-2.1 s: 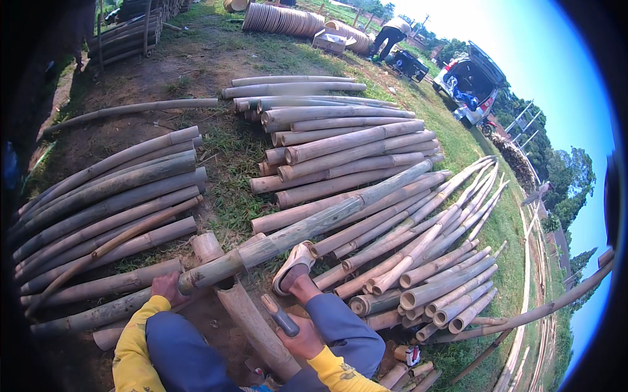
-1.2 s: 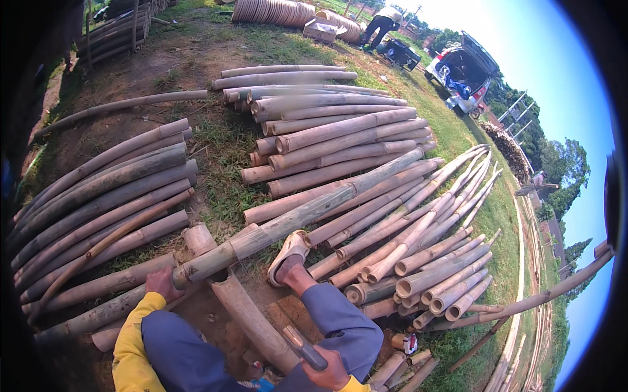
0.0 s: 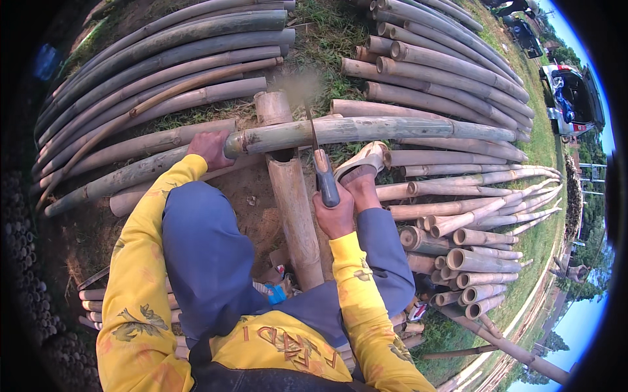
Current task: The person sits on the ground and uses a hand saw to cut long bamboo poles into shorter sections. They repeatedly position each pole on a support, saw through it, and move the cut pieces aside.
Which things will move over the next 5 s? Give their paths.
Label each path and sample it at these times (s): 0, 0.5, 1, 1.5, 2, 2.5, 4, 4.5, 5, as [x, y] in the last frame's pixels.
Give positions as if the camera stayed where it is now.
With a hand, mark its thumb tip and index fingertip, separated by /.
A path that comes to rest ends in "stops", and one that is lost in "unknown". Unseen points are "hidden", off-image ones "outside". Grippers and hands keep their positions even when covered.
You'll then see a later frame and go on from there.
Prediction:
hand saw: [319, 155] [321, 160] [319, 152] [318, 163] [313, 158] [317, 166] [392, 172] [447, 201] [444, 271]
long green bamboo pole: [221, 149] [226, 146] [226, 144] [226, 146] [238, 145] [240, 145] [180, 161] [143, 117] hidden
left hand: [228, 162]/[221, 140] [230, 161]/[223, 139] [228, 160]/[222, 136] [226, 160]/[220, 137] [227, 164]/[218, 141] [228, 164]/[219, 142] [225, 161]/[218, 140] [217, 103]/[212, 78] [288, 85]/[297, 72]
right hand: [317, 203]/[322, 202] [322, 205]/[325, 203] [320, 203]/[323, 202] [318, 207]/[321, 207] [315, 200]/[321, 197] [316, 212]/[322, 208] [387, 260]/[393, 254] [427, 285]/[430, 283] [409, 333]/[414, 336]

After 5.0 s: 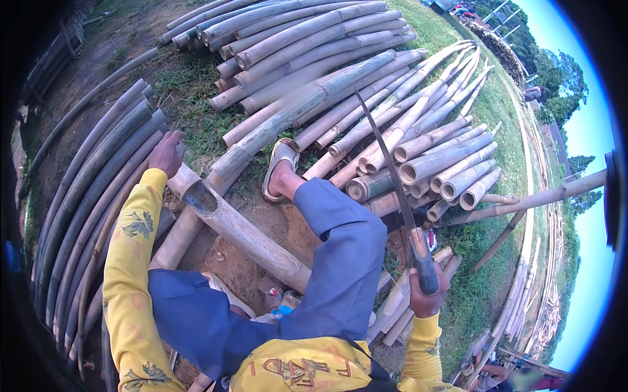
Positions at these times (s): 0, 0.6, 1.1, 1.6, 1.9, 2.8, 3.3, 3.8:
hand saw: [400, 196] [381, 301] [397, 313] [377, 269] [376, 263] hidden hidden hidden
shorter green bamboo section: [294, 110] [294, 110] [294, 110] [294, 110] [317, 96] [164, 213] [130, 350] outside
left hand: [182, 152]/[182, 138] [218, 155]/[210, 149] [219, 159]/[214, 151] [230, 179]/[213, 155] [230, 179]/[216, 160] [99, 323]/[74, 299] outside outside
right hand: [413, 270]/[420, 269] [385, 366]/[394, 366] [385, 371]/[393, 368] [353, 321]/[359, 316] [356, 314]/[361, 300] [295, 114]/[263, 135] [87, 142]/[103, 167] outside/[124, 381]

